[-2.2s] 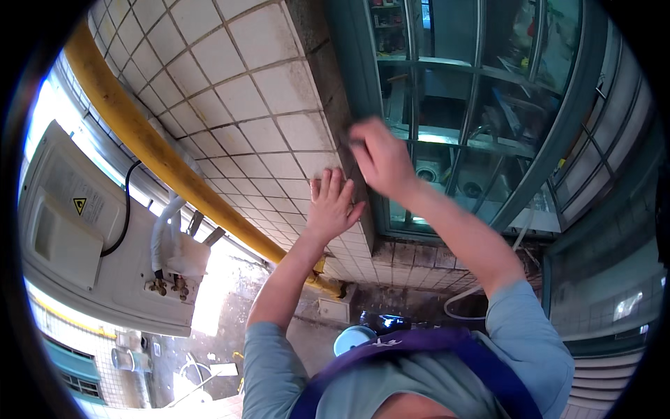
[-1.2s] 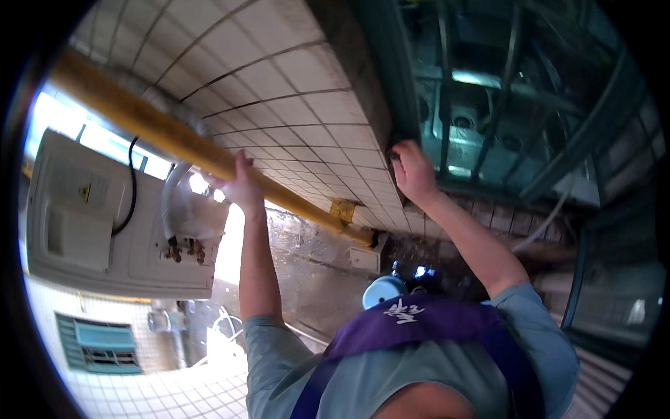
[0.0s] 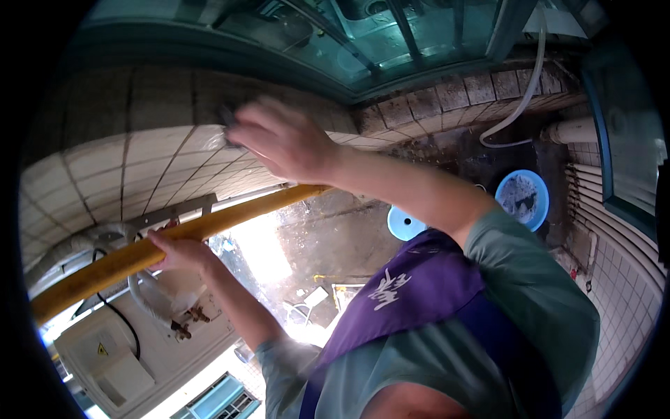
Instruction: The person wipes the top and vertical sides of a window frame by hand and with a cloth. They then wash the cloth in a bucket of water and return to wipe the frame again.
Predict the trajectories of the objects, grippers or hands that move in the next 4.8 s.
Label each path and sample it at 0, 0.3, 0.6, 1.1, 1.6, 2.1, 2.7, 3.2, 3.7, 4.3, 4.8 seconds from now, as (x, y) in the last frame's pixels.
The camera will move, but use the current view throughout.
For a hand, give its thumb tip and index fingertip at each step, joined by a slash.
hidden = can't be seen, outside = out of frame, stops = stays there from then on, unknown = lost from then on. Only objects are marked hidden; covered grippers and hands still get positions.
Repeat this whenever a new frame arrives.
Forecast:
dark gray scouring pad: (229, 124) (328, 141) (299, 108) (262, 111) (292, 96) (278, 74) (135, 39) hidden (300, 62) (304, 71) (401, 79)
left hand: (152, 227)/(148, 244) (152, 228)/(146, 246) (150, 231)/(143, 248) (150, 228)/(144, 245) (153, 229)/(148, 245) (163, 217)/(151, 236) (168, 212)/(153, 235) (165, 215)/(153, 235) (161, 212)/(150, 234) (159, 219)/(148, 238) (150, 227)/(143, 242)
right hand: (250, 144)/(239, 136) (335, 156)/(331, 141) (308, 123)/(303, 111) (277, 128)/(272, 115) (297, 105)/(294, 95) (294, 87)/(276, 78) unknown

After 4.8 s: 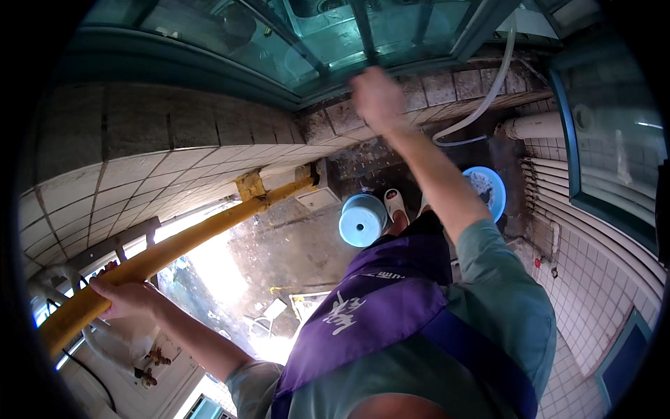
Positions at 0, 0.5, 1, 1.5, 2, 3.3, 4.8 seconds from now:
dark gray scouring pad: (353, 81) (312, 102) (314, 107) (447, 67) outside (500, 27) hidden
left hand: (93, 273)/(90, 288) (93, 275)/(88, 286) (92, 276)/(90, 285) (90, 273)/(91, 287) (93, 271)/(93, 280) (92, 268)/(91, 283) (97, 260)/(96, 284)
right hand: (364, 90)/(361, 82) (323, 107)/(322, 97) (317, 107)/(322, 98) (445, 67)/(455, 64) outside (498, 27)/(509, 19) unknown

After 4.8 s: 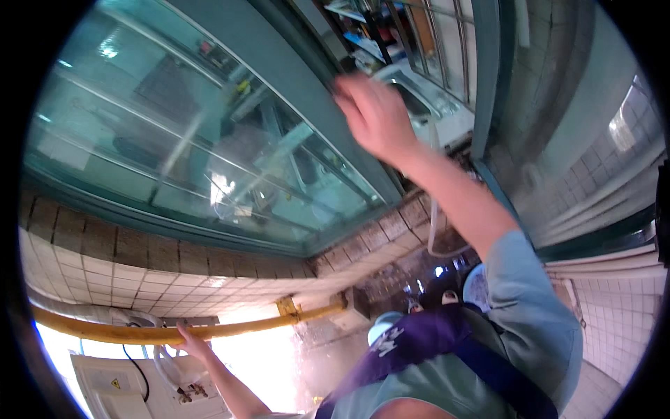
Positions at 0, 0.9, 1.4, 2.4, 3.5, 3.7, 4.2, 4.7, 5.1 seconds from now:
dark gray scouring pad: (341, 86) (405, 194) (351, 103) hidden hidden hidden hidden hidden hidden
right hand: (344, 102)/(343, 88) (408, 197)/(408, 193) (351, 109)/(352, 99) unknown

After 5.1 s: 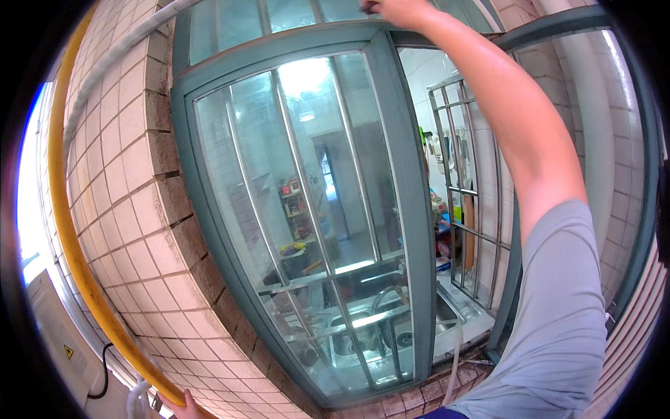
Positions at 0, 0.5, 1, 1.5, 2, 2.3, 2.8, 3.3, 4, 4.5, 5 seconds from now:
dark gray scouring pad: (370, 6) (307, 27) (174, 87) (249, 46) (208, 60) (175, 110) hidden hidden (265, 323) (362, 406) (447, 334)
right hand: (378, 14)/(375, 13) (314, 31)/(312, 29) (185, 88)/(184, 79) (254, 47)/(256, 45) (208, 55)/(212, 51) (182, 116)/(184, 109) (230, 266)/(224, 257) (266, 310)/(263, 304) (273, 333)/(271, 330) (359, 406)/(363, 404) (439, 326)/(438, 314)

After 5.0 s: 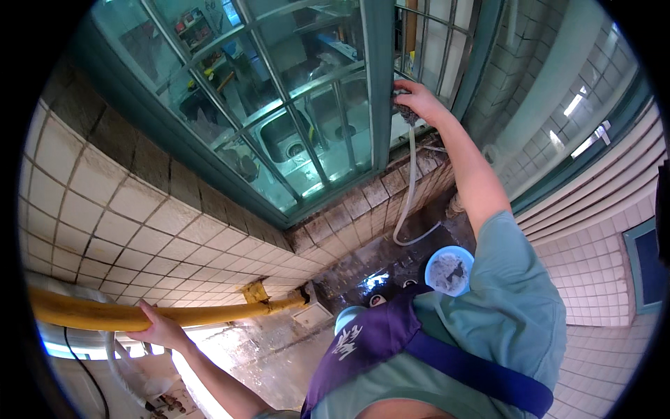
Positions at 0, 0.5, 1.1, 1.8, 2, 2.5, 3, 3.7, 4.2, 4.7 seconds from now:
dark gray scouring pad: (405, 108) (399, 94) (392, 94) (385, 89) (384, 92) (380, 113) (381, 123) (399, 167) (405, 137) (382, 118)
teal-framed glass window sash: (251, 73) (251, 73) (251, 73) (251, 73) (251, 73) (251, 73) outside outside outside outside
left hand: (139, 301)/(123, 318) (139, 294)/(121, 312) (137, 298)/(119, 316) (137, 299)/(121, 320) (138, 301)/(119, 336) (356, 115)/(355, 78) (376, 77)/(392, 56) (375, 80)/(372, 71) (378, 74)/(372, 71) (381, 93)/(379, 87)
right hand: (396, 98)/(389, 86) (387, 84)/(375, 78) (383, 86)/(375, 80) (384, 94)/(386, 89) (383, 98)/(383, 86) (379, 118)/(376, 102) (379, 128)/(379, 115) (397, 169)/(395, 162) (402, 139)/(402, 127) (378, 123)/(382, 110)

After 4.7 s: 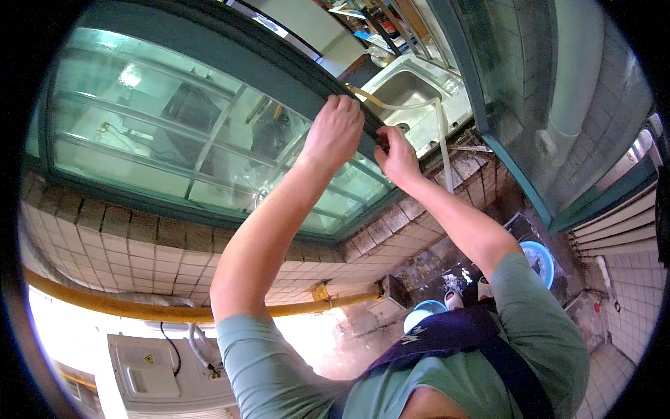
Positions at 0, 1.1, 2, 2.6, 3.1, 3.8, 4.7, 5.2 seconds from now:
dark gray scouring pad: (382, 141) (419, 206) (409, 335) (441, 276) (382, 151) (338, 84) (417, 167) (388, 133)
teal-framed glass window sash: (188, 131) (197, 165) (203, 272) (202, 294) (214, 276) (256, 308) (273, 326) (265, 305)
left hand: (353, 130)/(352, 124) (391, 196)/(386, 189) (366, 359)/(370, 342) (382, 357)/(380, 351) (382, 334)/(345, 335) (418, 378)/(412, 375) (415, 398)/(412, 400) (419, 377)/(416, 378)
right hand: (379, 149)/(381, 132) (414, 212)/(410, 198) (407, 336)/(402, 328) (442, 269)/(440, 247) (377, 164)/(374, 132) (333, 95)/(349, 81) (413, 172)/(421, 156) (381, 138)/(383, 124)

